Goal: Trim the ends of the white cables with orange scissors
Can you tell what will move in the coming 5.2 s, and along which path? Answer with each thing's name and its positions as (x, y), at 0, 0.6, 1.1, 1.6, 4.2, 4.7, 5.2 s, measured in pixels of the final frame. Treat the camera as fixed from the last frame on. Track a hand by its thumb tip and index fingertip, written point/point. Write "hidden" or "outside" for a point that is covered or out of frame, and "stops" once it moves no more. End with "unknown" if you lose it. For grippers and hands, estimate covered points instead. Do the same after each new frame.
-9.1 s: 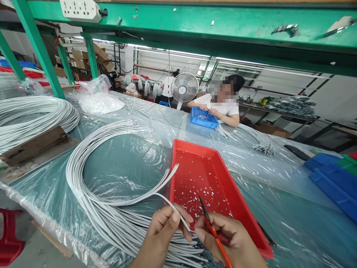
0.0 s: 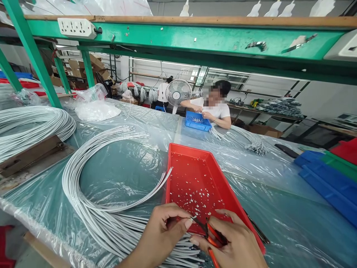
white cable: (145, 223) (144, 223) (144, 223) (143, 224) (152, 192) stops
left hand: (192, 221)/(196, 223) (191, 223)/(194, 229) (191, 223)/(196, 232) (185, 218)/(191, 223) (175, 204)/(181, 216) (176, 205)/(179, 218) (178, 205)/(182, 218)

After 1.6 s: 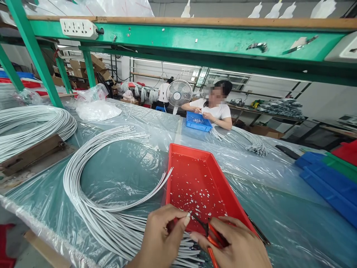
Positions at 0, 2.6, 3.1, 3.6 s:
white cable: (143, 223) (153, 192) stops
left hand: (185, 217)/(192, 222) (176, 203)/(182, 215) (177, 205)/(179, 218) (179, 205)/(182, 217)

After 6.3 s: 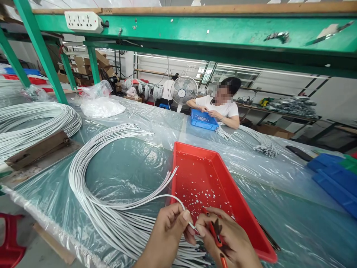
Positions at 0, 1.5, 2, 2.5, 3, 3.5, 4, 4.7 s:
orange-handled scissors: (218, 239) (220, 192) (224, 212) (213, 203) (208, 199) (214, 219) (211, 235) (213, 235)
white cable: hidden hidden hidden hidden (147, 193) (144, 217) (147, 224) (147, 225)
left hand: (193, 208)/(193, 230) (187, 203)/(192, 213) unknown
right hand: (200, 228)/(201, 242) (216, 187)/(222, 196) (210, 200)/(226, 215) (202, 193)/(218, 206) (198, 191)/(209, 203) (194, 210)/(198, 210) (193, 230)/(219, 242) (195, 231)/(224, 246)

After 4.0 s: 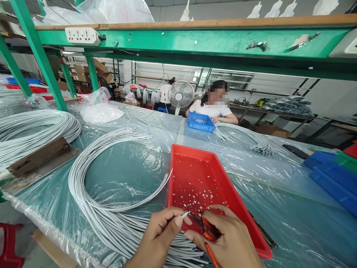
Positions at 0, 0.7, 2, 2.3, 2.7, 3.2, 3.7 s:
orange-handled scissors: (205, 233) (207, 233) (209, 232) (212, 232) (219, 231) (211, 241) (209, 242)
white cable: (143, 223) (144, 224) (140, 223) (141, 222) (158, 218) (156, 208) (157, 208)
left hand: (183, 216)/(194, 226) (188, 217)/(200, 227) (185, 215)/(192, 230) (186, 215)/(190, 217) (193, 231)/(201, 245) (187, 214)/(187, 221) (189, 215)/(192, 232)

